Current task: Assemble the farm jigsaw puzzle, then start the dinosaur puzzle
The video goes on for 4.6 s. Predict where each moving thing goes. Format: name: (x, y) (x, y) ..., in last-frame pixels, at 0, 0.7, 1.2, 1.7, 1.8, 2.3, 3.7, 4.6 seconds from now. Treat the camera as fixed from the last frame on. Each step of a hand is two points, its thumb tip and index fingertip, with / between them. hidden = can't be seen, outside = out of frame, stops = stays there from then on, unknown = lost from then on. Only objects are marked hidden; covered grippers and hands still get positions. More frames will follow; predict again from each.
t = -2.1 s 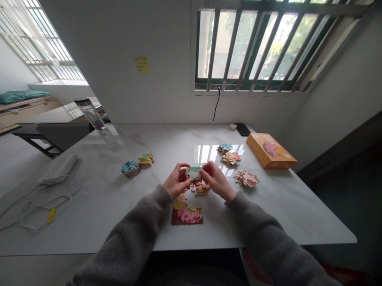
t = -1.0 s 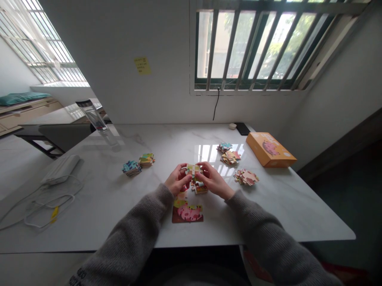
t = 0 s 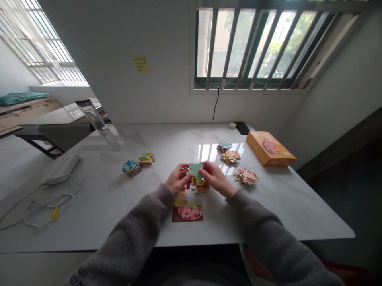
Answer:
green sky puzzle piece: (195, 169) (202, 182) (202, 182) hidden hidden hidden hidden hidden
pale green edge puzzle piece: hidden (190, 166) (209, 159) (203, 181) (203, 181) hidden hidden hidden
yellow and brown puzzle piece: hidden hidden (192, 168) (190, 166) (194, 169) (200, 180) (205, 186) (205, 186)
left hand: (194, 175)/(191, 169) (189, 171)/(184, 164) (193, 174)/(186, 167) (191, 171)/(186, 167) (194, 176)/(190, 170) (185, 167)/(180, 160) (188, 172)/(191, 164) (192, 180)/(196, 171)
right hand: (200, 168)/(198, 167) (204, 168)/(203, 168) (212, 158)/(212, 166) (203, 167)/(202, 167) (199, 169)/(200, 170) (203, 173)/(206, 176) (205, 168)/(201, 165) (208, 170)/(200, 170)

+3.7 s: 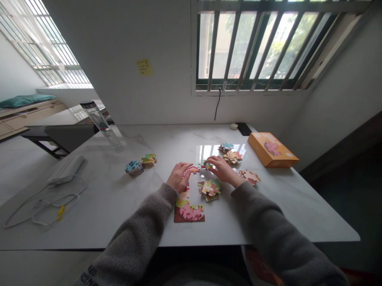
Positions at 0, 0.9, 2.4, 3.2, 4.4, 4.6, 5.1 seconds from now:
yellow and brown puzzle piece: (208, 187) (208, 187) (208, 187) (207, 183) (195, 183) (195, 186) (195, 192)
left hand: (190, 173)/(194, 165) (194, 181)/(198, 172) (185, 203)/(187, 194) (195, 182)/(197, 176) (195, 180)/(191, 178) (193, 183)/(190, 181) (191, 183)/(193, 178)
right hand: (207, 169)/(203, 165) (210, 170)/(202, 171) (205, 173)/(203, 169) (206, 190)/(204, 181) (212, 187)/(207, 177) (212, 186)/(209, 178) (214, 171)/(215, 175)

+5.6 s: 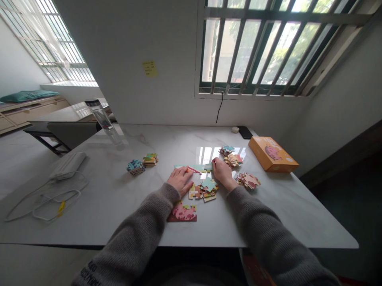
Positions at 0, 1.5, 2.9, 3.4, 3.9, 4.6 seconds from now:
partly assembled farm puzzle: (179, 203) (171, 201) stops
green sky puzzle piece: (208, 184) (208, 184) (196, 179) (191, 173) (212, 166) (211, 168)
left hand: (191, 182)/(193, 173) (175, 181)/(183, 171) (195, 185)/(195, 173) (190, 180)/(190, 170) (184, 179)/(187, 171) (183, 180)/(186, 171)
right hand: (213, 162)/(211, 163) (205, 171)/(199, 171) (199, 174)/(202, 175) (199, 179)/(194, 174) (217, 169)/(213, 166) (218, 171)/(211, 169)

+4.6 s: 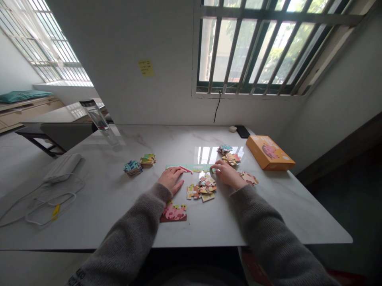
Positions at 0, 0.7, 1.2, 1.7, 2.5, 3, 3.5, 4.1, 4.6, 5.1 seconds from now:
teal corner puzzle piece: hidden hidden hidden hidden hidden (200, 184) (202, 174) (191, 171) (212, 168) (213, 167)
pink and yellow puzzle piece: (207, 182) (207, 182) (207, 182) (205, 182) (194, 184) (187, 185) (188, 191) stops
left hand: (182, 180)/(185, 172) (173, 185)/(174, 171) (169, 185)/(171, 171) (169, 182)/(170, 168) (195, 188)/(198, 182) (182, 188)/(186, 181) (193, 188)/(194, 173) (191, 179)/(189, 169) (186, 177)/(186, 168) (184, 179)/(186, 172)
right hand: (217, 171)/(210, 169) (212, 172)/(208, 170) (209, 173)/(204, 171) (207, 178)/(212, 177) (204, 178)/(202, 180) (205, 190)/(203, 179) (204, 169)/(208, 174) (201, 179)/(196, 174) (215, 171)/(208, 166) (225, 172)/(216, 168)

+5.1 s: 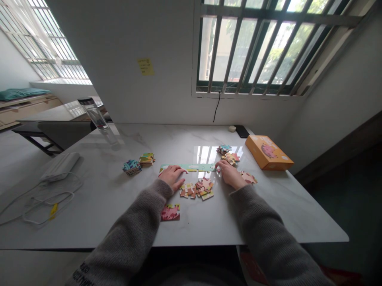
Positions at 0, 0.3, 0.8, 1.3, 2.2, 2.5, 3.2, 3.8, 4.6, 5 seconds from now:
pink patterned puzzle piece: (204, 184) (204, 184) (204, 184) (204, 184) (205, 183) (202, 182) (187, 176) (188, 186) (185, 185) (182, 186)
red and yellow puzzle piece: hidden hidden hidden hidden hidden hidden (203, 186) (202, 183) (200, 175) (191, 186)
left hand: (183, 179)/(185, 171) (183, 179)/(185, 171) (176, 174)/(177, 168) (169, 178)/(167, 168) (182, 184)/(185, 178) (185, 182)/(190, 174) (186, 183)/(183, 173) (185, 193)/(183, 183) (181, 189)/(179, 181) (181, 189)/(186, 176)
right hand: (224, 172)/(215, 168) (220, 172)/(212, 167) (217, 173)/(211, 170) (217, 173)/(210, 170) (203, 189)/(203, 178) (201, 178)/(199, 177) (204, 171)/(201, 170) (205, 192)/(203, 180) (203, 173)/(200, 172) (201, 175)/(198, 173)

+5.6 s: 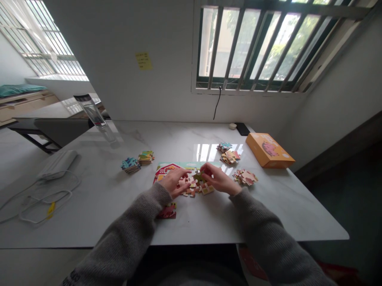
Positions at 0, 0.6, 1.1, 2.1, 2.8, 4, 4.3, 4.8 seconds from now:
lime green puzzle piece: (199, 175) (189, 171) (192, 173) (212, 172) (216, 173) (217, 173) hidden hidden
yellow and pink edge puzzle piece: (207, 189) (207, 189) (207, 189) (207, 189) (207, 189) (207, 189) (206, 186) (215, 169)
left hand: (189, 184)/(191, 174) (186, 172)/(182, 173) (187, 180)/(187, 167) (209, 178)/(207, 168) (216, 178)/(214, 170) (211, 172)/(211, 169) (204, 175)/(203, 176) (199, 171)/(201, 167)
right hand: (202, 176)/(200, 174) (196, 178)/(195, 165) (196, 180)/(194, 168) (226, 163)/(219, 161) (225, 172)/(218, 174) (218, 177)/(216, 173) (208, 190)/(209, 181) (218, 168)/(217, 171)

